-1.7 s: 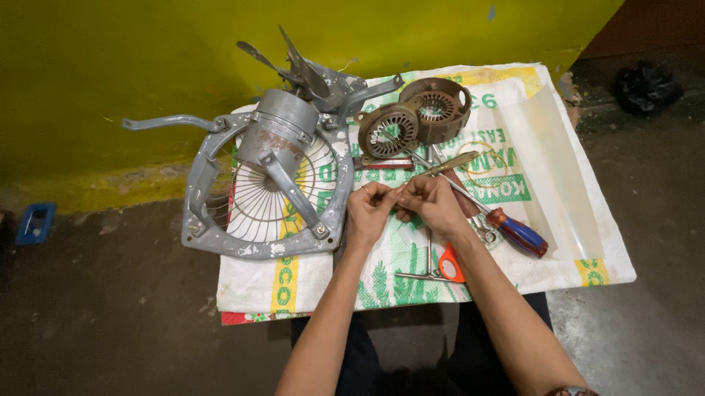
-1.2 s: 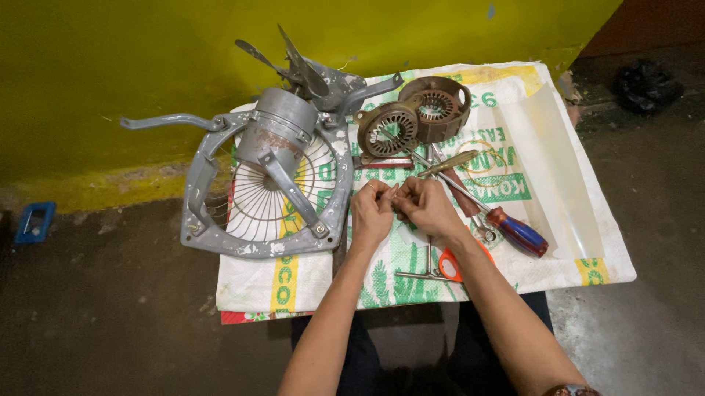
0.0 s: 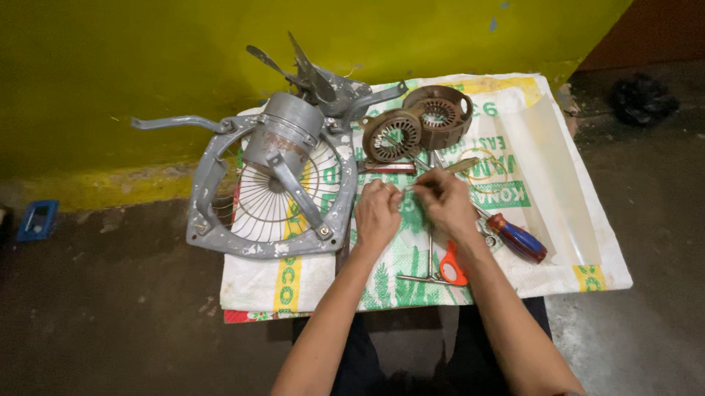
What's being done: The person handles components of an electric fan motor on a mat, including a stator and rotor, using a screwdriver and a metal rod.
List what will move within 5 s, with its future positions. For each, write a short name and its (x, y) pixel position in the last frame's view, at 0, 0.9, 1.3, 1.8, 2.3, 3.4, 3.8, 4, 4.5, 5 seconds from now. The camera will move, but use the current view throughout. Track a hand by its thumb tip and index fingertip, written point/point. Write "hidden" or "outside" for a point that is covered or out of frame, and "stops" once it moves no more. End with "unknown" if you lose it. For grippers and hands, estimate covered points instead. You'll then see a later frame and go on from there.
slim olive-handled tool: (454, 168) (441, 187) (445, 156) (434, 157) (432, 159) (429, 168) (426, 168) stops
left hand: (397, 193)/(395, 194) (393, 203)/(393, 195) (395, 203)/(391, 201) (391, 204)/(388, 192) (406, 228)/(401, 208) (406, 226)/(402, 211) (405, 226)/(402, 214) stops
right hand: (419, 191)/(418, 187) (443, 166)/(431, 149) (424, 173)/(413, 178) (407, 189)/(411, 185) (407, 191)/(417, 174) (405, 196)/(417, 180) (404, 196)/(415, 183) stops

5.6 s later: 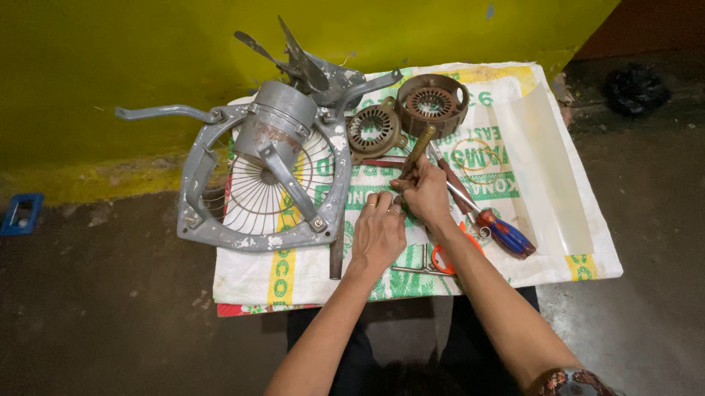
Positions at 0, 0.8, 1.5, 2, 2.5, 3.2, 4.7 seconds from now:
slim olive-handled tool: (415, 155) (433, 172) (431, 174) stops
left hand: (400, 217)/(396, 208) (388, 201)/(386, 169) (389, 199)/(394, 171) (383, 197)/(389, 165) (384, 197)/(392, 171) (383, 198)/(391, 171) (386, 204)/(367, 158)
right hand: (396, 181)/(407, 171) (402, 190)/(411, 185) (401, 191)/(409, 187) stops

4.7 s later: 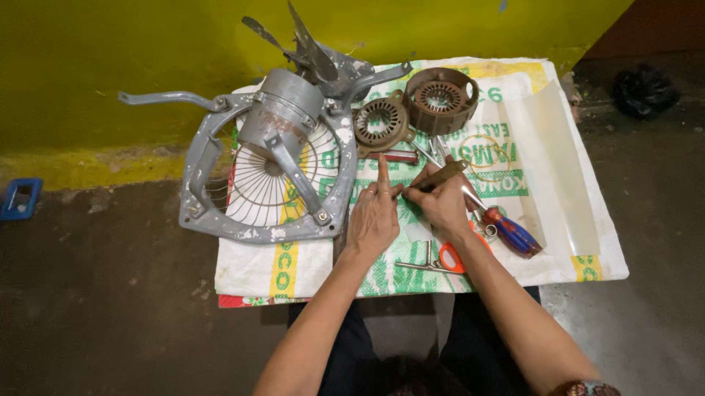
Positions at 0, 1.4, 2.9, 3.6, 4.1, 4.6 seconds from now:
slim olive-handled tool: (436, 178) (437, 180) (449, 152) stops
left hand: (393, 203)/(375, 156) (394, 203)/(373, 159) (395, 195)/(398, 161) (397, 184)/(397, 184) stops
right hand: (407, 193)/(417, 192) (409, 192)/(418, 191) (426, 184)/(432, 162) (408, 188)/(406, 180) (407, 186)/(405, 182) (403, 198)/(403, 178)

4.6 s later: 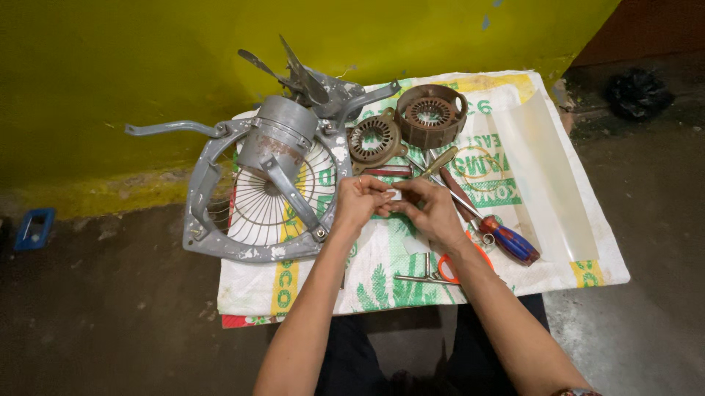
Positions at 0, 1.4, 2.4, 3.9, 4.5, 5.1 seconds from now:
small round stator with brass-coloured flange: (373, 140) (373, 140) (373, 140) (389, 179) (396, 190) (385, 172)
left hand: (392, 194)/(391, 189) (391, 192)/(392, 191) (390, 188)/(392, 188) (419, 201)/(409, 199) (413, 171)/(391, 152) (388, 157)/(375, 122)
right hand: (397, 207)/(397, 188) (401, 200)/(400, 197) (396, 200)/(394, 201) (437, 167)/(438, 175) (433, 170)/(434, 177) (419, 185)/(422, 187)

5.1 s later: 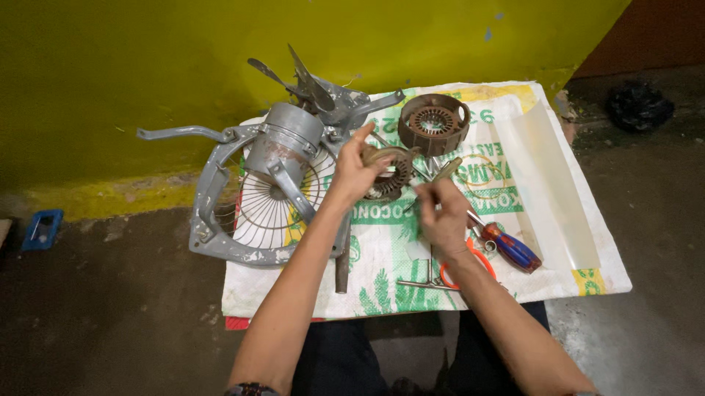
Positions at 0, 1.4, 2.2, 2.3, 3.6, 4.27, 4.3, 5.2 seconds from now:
left hand: (390, 161)/(377, 126) (390, 164)/(389, 159) (390, 165)/(390, 159) (391, 165)/(391, 160) (399, 168)/(397, 162) (400, 168)/(398, 163) (400, 168)/(398, 164) (386, 171)/(391, 171)
right hand: (420, 188)/(422, 190) (398, 201)/(403, 199) (395, 203)/(400, 202) (397, 201)/(402, 201) (399, 203)/(401, 200) (395, 204)/(404, 201) stops

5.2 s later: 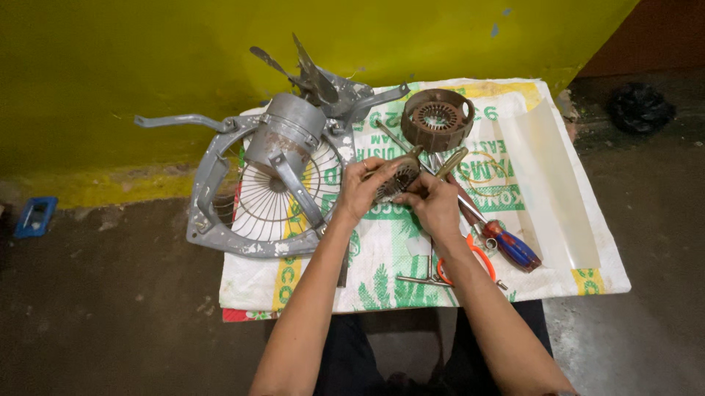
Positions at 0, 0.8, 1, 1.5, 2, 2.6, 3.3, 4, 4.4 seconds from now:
small round stator with brass-coloured flange: (394, 179) (396, 181) (395, 181) (394, 179) (383, 181) (381, 179) (382, 174) (374, 176) (374, 176)
left hand: (392, 168)/(396, 169) (393, 169)/(402, 170) (392, 170)/(404, 170) (395, 172)/(392, 174) (384, 174)/(382, 176) (381, 178)/(378, 165) (390, 174)/(373, 154) (413, 220)/(408, 204) (421, 259)/(411, 246)
right hand: (399, 199)/(410, 194) (400, 201)/(413, 199) (399, 202)/(412, 199) (402, 202)/(409, 198) (418, 191)/(426, 173) (418, 190)/(420, 176) (414, 187)/(420, 179) (451, 164)/(449, 161) (423, 237)/(414, 221)

